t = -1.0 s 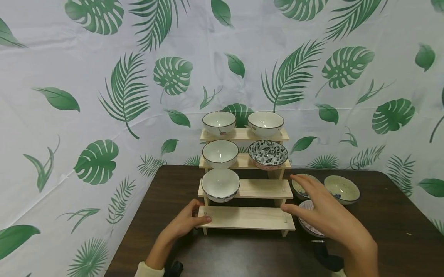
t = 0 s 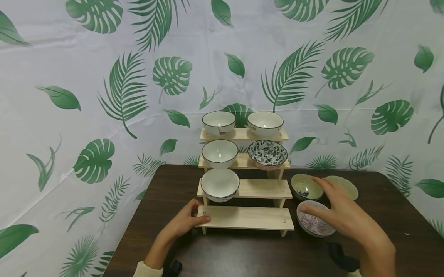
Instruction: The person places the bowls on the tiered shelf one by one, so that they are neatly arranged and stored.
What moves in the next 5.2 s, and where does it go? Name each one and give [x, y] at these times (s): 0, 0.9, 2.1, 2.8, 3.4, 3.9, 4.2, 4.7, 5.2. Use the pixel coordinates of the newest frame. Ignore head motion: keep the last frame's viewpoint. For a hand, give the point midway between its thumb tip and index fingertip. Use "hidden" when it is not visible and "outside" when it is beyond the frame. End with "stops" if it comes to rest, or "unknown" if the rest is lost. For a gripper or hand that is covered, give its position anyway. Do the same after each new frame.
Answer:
purple striped bowl: [315, 219] [315, 219] [315, 219] [315, 219] [314, 216] [313, 217] [313, 217] [312, 215] [311, 208]
right hand: [308, 190] [316, 197] [313, 205] [313, 210] [311, 213] [311, 214] [311, 213] [310, 209] [310, 203]

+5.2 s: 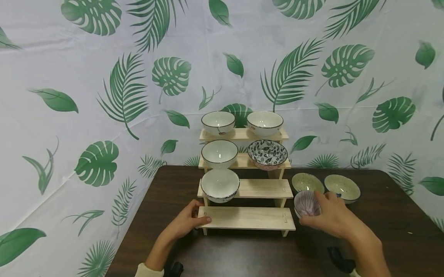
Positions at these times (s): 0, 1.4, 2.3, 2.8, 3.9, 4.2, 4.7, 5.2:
purple striped bowl: [311, 208] [306, 193] [300, 187] [295, 186] [285, 186] [281, 186] [278, 186] [274, 186]
right hand: [311, 203] [303, 189] [301, 181] [296, 179] [284, 182] [281, 181] [277, 183] [274, 183]

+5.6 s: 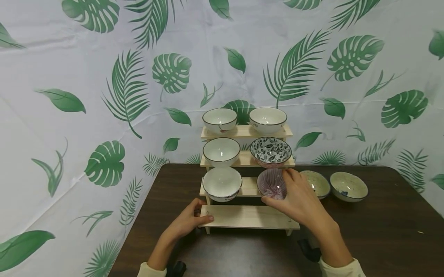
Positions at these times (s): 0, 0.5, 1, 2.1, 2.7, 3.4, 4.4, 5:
right hand: [275, 183] [272, 180] [270, 179] [278, 183] [290, 178] [304, 171] [311, 170] [310, 173]

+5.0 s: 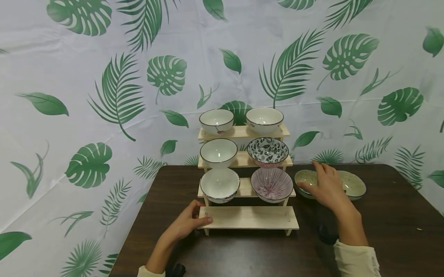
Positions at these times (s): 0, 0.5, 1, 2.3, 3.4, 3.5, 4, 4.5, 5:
right hand: [308, 172] [309, 174] [306, 178] [320, 175] [333, 174] [334, 175] [338, 175] [344, 177] [344, 179]

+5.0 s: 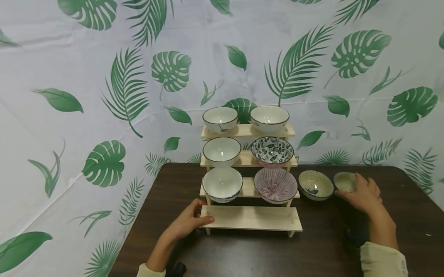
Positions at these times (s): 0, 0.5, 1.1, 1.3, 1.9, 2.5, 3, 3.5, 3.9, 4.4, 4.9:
green bowl with blue rim: [350, 185] [352, 187] [356, 187] [357, 185] [356, 179] [354, 179] [353, 181] [350, 182] [349, 184] [346, 187] [342, 192]
right hand: [350, 181] [354, 181] [360, 179] [362, 176] [361, 170] [360, 169] [357, 170] [353, 170] [351, 171] [346, 174] [343, 177]

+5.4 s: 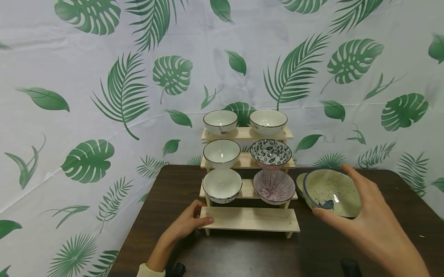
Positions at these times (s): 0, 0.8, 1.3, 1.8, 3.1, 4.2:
green bowl with blue rim: [333, 195] [313, 206] [294, 212] [266, 219] [226, 232] [225, 229]
right hand: [331, 184] [308, 197] [288, 204] [259, 213] [221, 230] [220, 232]

